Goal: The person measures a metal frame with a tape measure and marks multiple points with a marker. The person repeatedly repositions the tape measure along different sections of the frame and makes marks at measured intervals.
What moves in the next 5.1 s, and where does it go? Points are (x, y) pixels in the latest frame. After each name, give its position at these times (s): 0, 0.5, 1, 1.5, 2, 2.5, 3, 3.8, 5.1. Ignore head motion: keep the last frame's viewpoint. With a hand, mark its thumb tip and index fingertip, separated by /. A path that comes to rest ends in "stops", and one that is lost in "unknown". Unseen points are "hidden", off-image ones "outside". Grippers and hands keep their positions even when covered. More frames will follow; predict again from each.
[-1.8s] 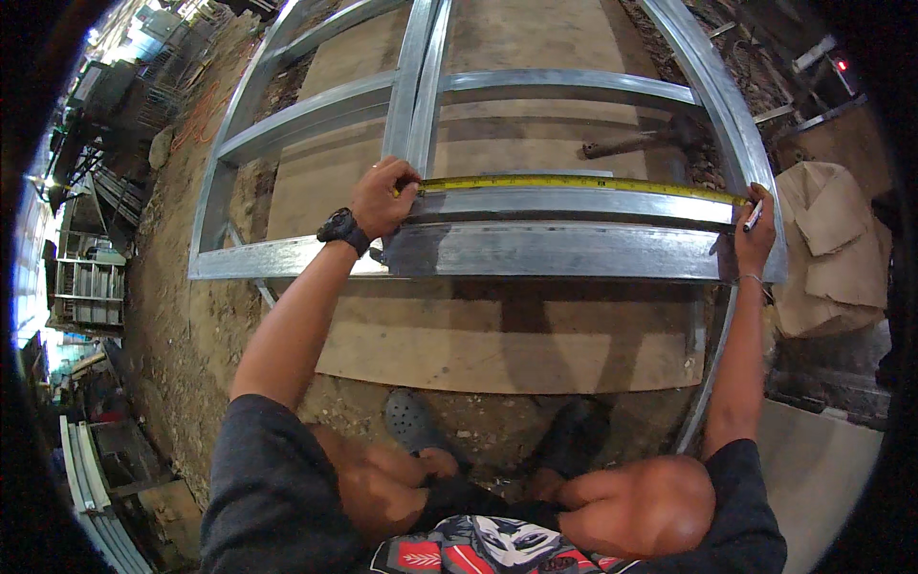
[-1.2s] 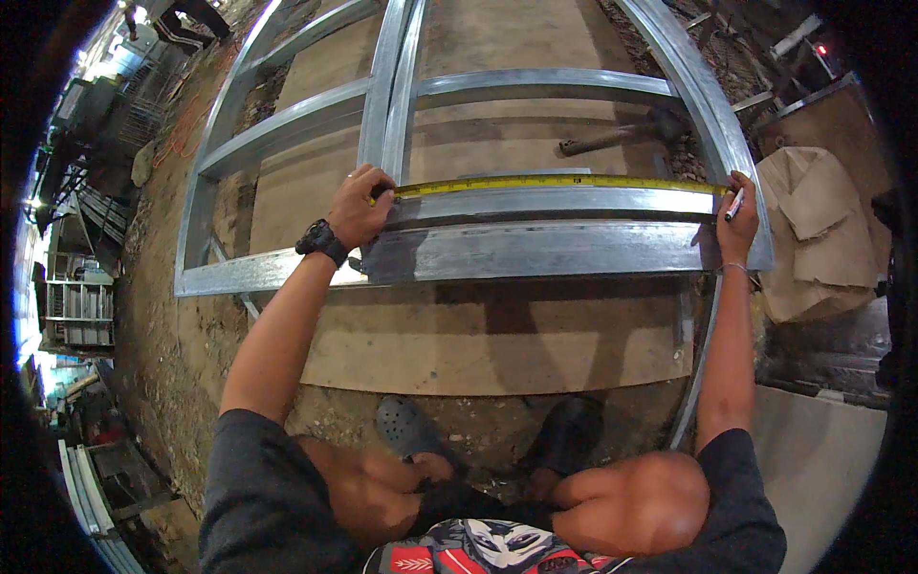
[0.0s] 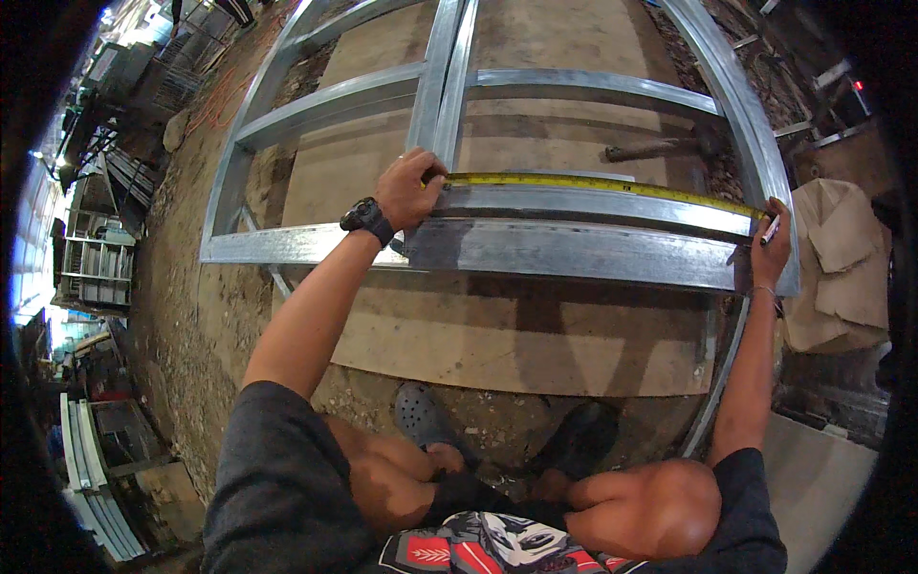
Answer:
purple and yellow tape measure: (430, 178) (432, 177) (425, 178) (418, 188) (419, 226) (405, 228) stops
white marker pen: (770, 230) (772, 231) (763, 232) (762, 235) (769, 240) (787, 305) (681, 302) (653, 301) (568, 249)
left hand: (437, 178)/(438, 174) (439, 179)/(439, 172) (432, 179)/(432, 174) (442, 191)/(436, 162) (440, 228)/(419, 167) outside/(652, 507) (589, 287)/(590, 255) (587, 310)/(605, 281) (530, 264)/(556, 249)
right hand: (769, 218)/(772, 197) (769, 218)/(773, 198) (764, 220)/(775, 196) (767, 217)/(774, 201) (773, 217)/(780, 201) (767, 270)/(772, 253) (664, 298)/(651, 271) (626, 301)/(619, 271) (637, 418)/(631, 425)

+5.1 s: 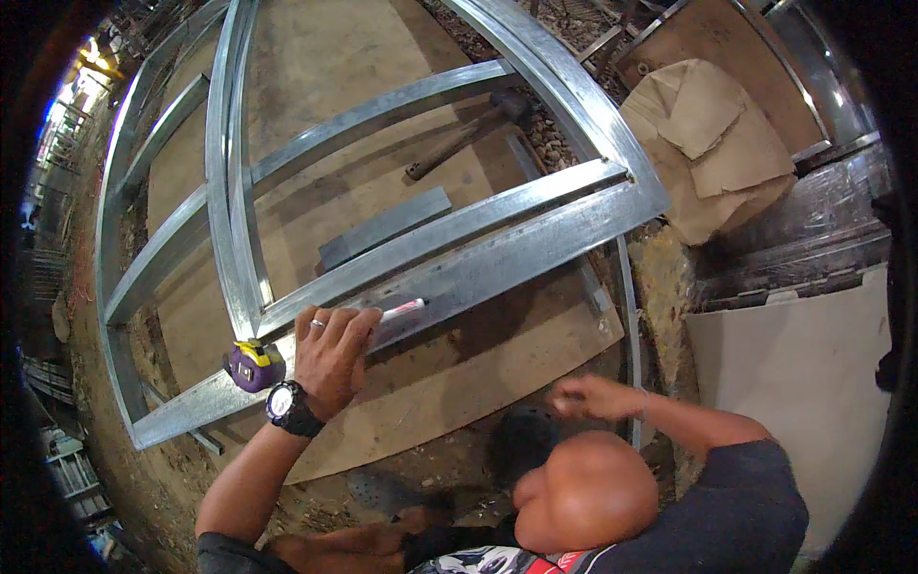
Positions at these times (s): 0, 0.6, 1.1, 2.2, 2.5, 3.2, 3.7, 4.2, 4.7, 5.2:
white marker pen: (390, 311) (386, 323) (356, 315) (559, 364) (344, 401) (240, 461) (264, 432) (269, 447) (266, 471) (273, 484)
left hand: (365, 343)/(377, 320) (366, 342)/(371, 316) (347, 331)/(340, 308) (533, 381)/(553, 345) (349, 409)/(347, 379) (245, 466)/(237, 446) (272, 442)/(266, 414) (276, 457)/(270, 427) (275, 486)/(264, 452) (274, 502)/(261, 465)
right hand: (556, 406)/(557, 412) (617, 443)/(616, 445) (631, 445)/(626, 427) (636, 371)/(625, 356) (580, 223)/(585, 186) (556, 213)/(583, 173) (567, 199)/(589, 170) (537, 232)/(543, 194) (486, 253)/(484, 212) (425, 282)/(416, 237)

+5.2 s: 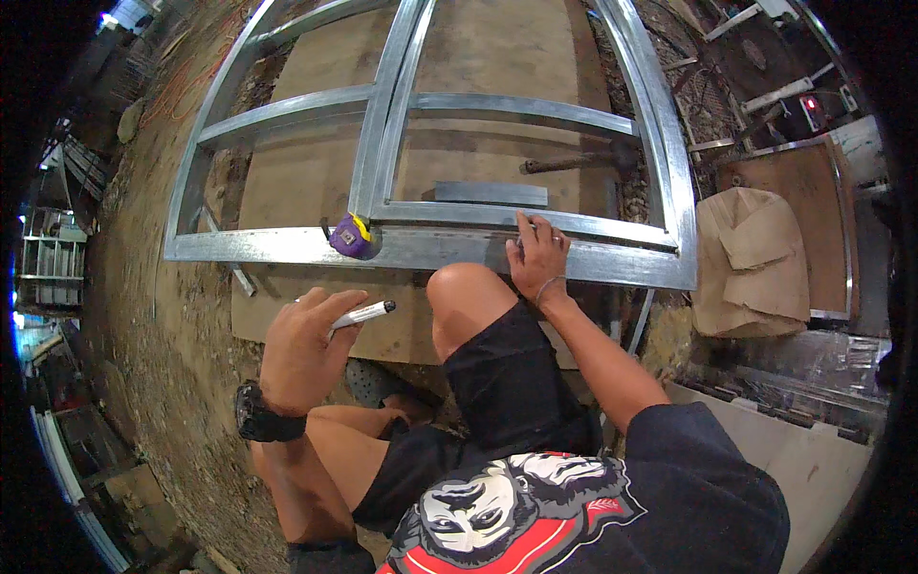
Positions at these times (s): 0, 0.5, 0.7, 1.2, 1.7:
white marker pen: (360, 314) (363, 319) (364, 321) (368, 319) (374, 293)
left hand: (349, 328)/(361, 296) (352, 333)/(360, 300) (352, 334)/(361, 298) (357, 333)/(363, 305) (366, 307)/(366, 265)
right hand: (510, 246)/(521, 213) (490, 241)/(493, 210) (482, 240)/(480, 209) (477, 237)/(474, 214) (479, 239)/(476, 216)

